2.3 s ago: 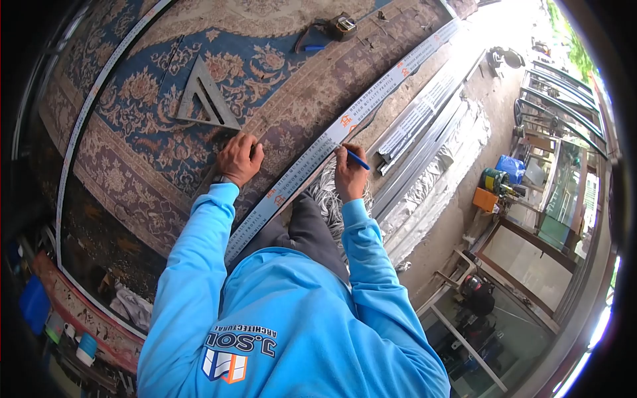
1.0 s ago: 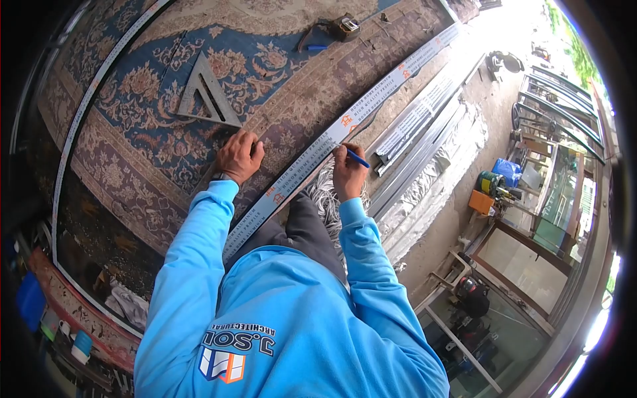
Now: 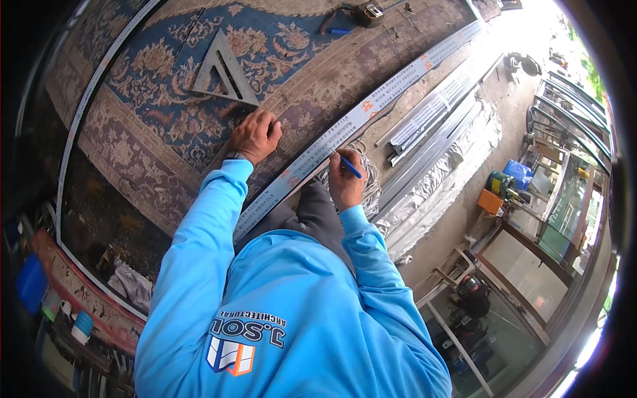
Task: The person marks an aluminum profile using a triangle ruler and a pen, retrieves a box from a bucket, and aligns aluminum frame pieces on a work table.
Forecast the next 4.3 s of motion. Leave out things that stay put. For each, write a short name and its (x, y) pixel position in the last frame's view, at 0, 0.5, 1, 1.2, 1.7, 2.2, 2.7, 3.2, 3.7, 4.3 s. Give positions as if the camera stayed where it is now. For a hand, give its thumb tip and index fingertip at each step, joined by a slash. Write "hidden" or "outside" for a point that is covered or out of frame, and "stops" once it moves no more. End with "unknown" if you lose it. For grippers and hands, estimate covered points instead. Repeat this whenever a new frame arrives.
blue pen: (349, 166) (330, 183) (319, 192) (318, 193) (364, 170) (308, 54) (351, 68) (351, 68) hidden hidden
left hand: (277, 123)/(271, 121) (277, 123)/(270, 120) (277, 123)/(270, 121) (277, 123)/(270, 121) (278, 124)/(270, 122) (283, 120)/(273, 122) (283, 109)/(270, 116) (403, 55)/(400, 55) (475, 17)/(472, 7) outside
right hand: (334, 155)/(339, 154) (314, 173)/(320, 171) (304, 184)/(309, 180) (301, 186)/(306, 182) (348, 159)/(351, 153) (355, 69)/(350, 70) (460, 72)/(455, 72) (485, 66)/(479, 68) (483, 110)/(479, 115) (496, 107)/(492, 113)

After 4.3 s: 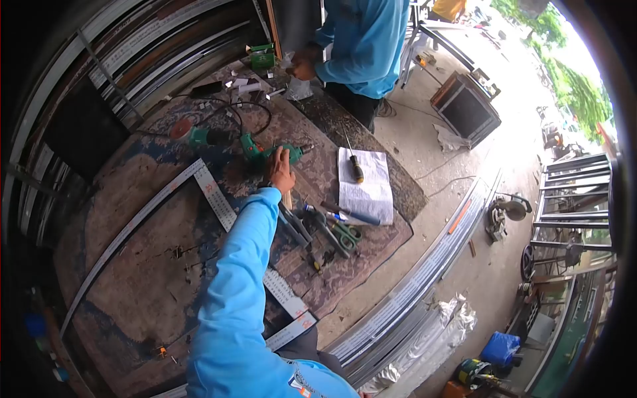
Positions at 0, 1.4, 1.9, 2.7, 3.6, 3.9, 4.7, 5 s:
green electric drill: (273, 153) (62, 266) (188, 339) (194, 359) hidden hidden hidden hidden
left hand: (292, 174)/(287, 150) (74, 270)/(50, 249) (197, 344)/(178, 325) outside/(267, 391) (344, 371)/(338, 362) (354, 355)/(339, 350) outside outside
right hand: (358, 390)/(359, 390) (366, 337)/(369, 336) (317, 397)/(316, 391) outside outside outside outside outside

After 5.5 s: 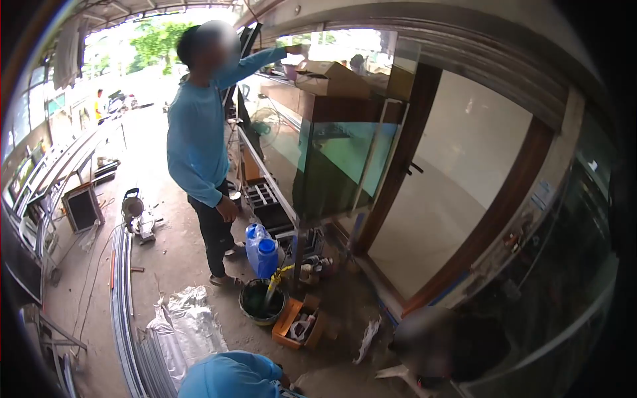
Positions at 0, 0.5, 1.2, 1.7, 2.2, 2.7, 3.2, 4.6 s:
left hand: (295, 384)/(294, 383) (313, 381)/(309, 384) (306, 366)/(298, 371) (298, 362)/(289, 367) (329, 365)/(322, 372) (335, 366)/(323, 369) (327, 371)/(317, 369) (329, 352)/(327, 346)
right hand: (337, 382)/(338, 386) (387, 364)/(385, 370) (354, 368)/(359, 374) (350, 350)/(359, 356) (350, 344)/(354, 345) (345, 342)/(347, 343) (345, 347)/(348, 348) (370, 340)/(369, 341)

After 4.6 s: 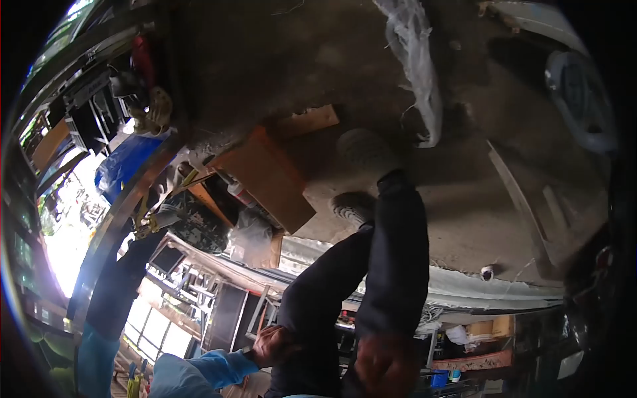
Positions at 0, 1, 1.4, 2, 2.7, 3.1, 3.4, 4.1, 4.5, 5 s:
crumpled strip of whitish plastic wrap: (415, 62) (405, 101) (434, 68) stops
small green cardboard box: hidden hidden hidden hidden (202, 204) (202, 204) (202, 204) (202, 204) (206, 204) (182, 246)
left hand: (301, 348)/(287, 343) (289, 345)/(278, 339) (292, 348)/(279, 342) (313, 366)/(304, 362) (329, 373)/(325, 369) (331, 371)/(328, 369) (333, 372)/(333, 367) (273, 318)/(267, 309) (255, 312)/(255, 304) (232, 306)/(235, 295)
right hand: (369, 339)/(374, 322) (430, 161)/(456, 143) (347, 192)/(354, 165) (236, 179)/(227, 157) (246, 256)/(235, 229) (259, 253)/(256, 244) (312, 338)/(307, 316) (197, 283)/(186, 274) (213, 208)/(198, 197) (190, 248)/(168, 240)

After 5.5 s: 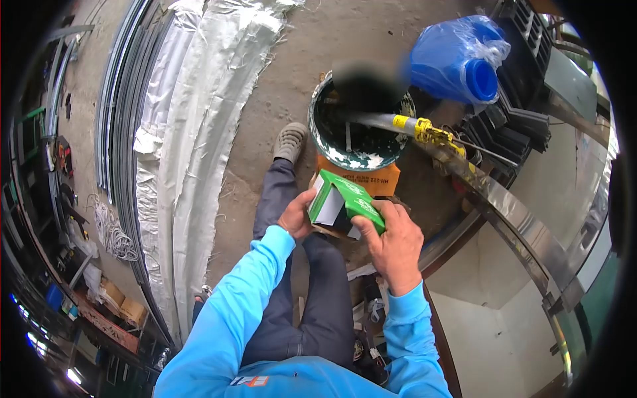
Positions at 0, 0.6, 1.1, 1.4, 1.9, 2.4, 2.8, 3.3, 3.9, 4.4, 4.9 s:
small green cardboard box: (343, 202) (340, 231) (336, 222) (336, 230) (330, 214) (342, 166) (354, 107) (354, 93) stops
left hand: (310, 185)/(329, 183) (324, 201)/(342, 204) (318, 201)/(340, 208) (314, 207)/(333, 212) (316, 192)/(327, 206) (290, 217)/(282, 201) (279, 247)/(275, 222) (275, 244)/(274, 222) (278, 254)/(277, 237) (291, 271)/(285, 257) (233, 315)/(229, 305)
right hand: (350, 223)/(376, 205) (385, 210)/(382, 234) (333, 249)/(343, 220) (326, 262)/(336, 230) (319, 238)/(348, 194) (337, 161)/(372, 153) (355, 90)/(366, 118) (337, 107)/(351, 119) (303, 273)/(316, 261) (344, 302)/(350, 292) (357, 324)/(362, 317)

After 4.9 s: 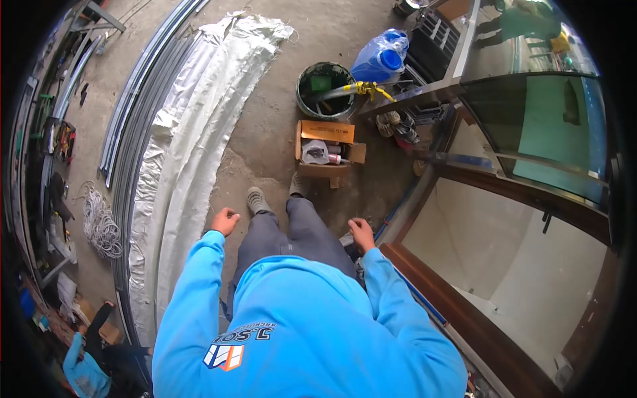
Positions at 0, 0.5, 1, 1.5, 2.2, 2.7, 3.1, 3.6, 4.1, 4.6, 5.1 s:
left hand: (238, 215)/(233, 212) (218, 241)/(215, 241) (248, 250)/(244, 247) (238, 273)/(240, 272) (170, 292)/(173, 292) (168, 286)/(173, 285) (128, 279)/(135, 280) (66, 243)/(68, 244) (50, 215)/(52, 218) unknown
right hand: (347, 222)/(350, 222) (302, 213)/(305, 205) (322, 184)/(325, 185) (284, 178)/(289, 180) (167, 229)/(171, 219) (159, 210)/(162, 204) (98, 209)/(101, 201) (71, 175)/(77, 171) (65, 164)/(67, 166) unknown

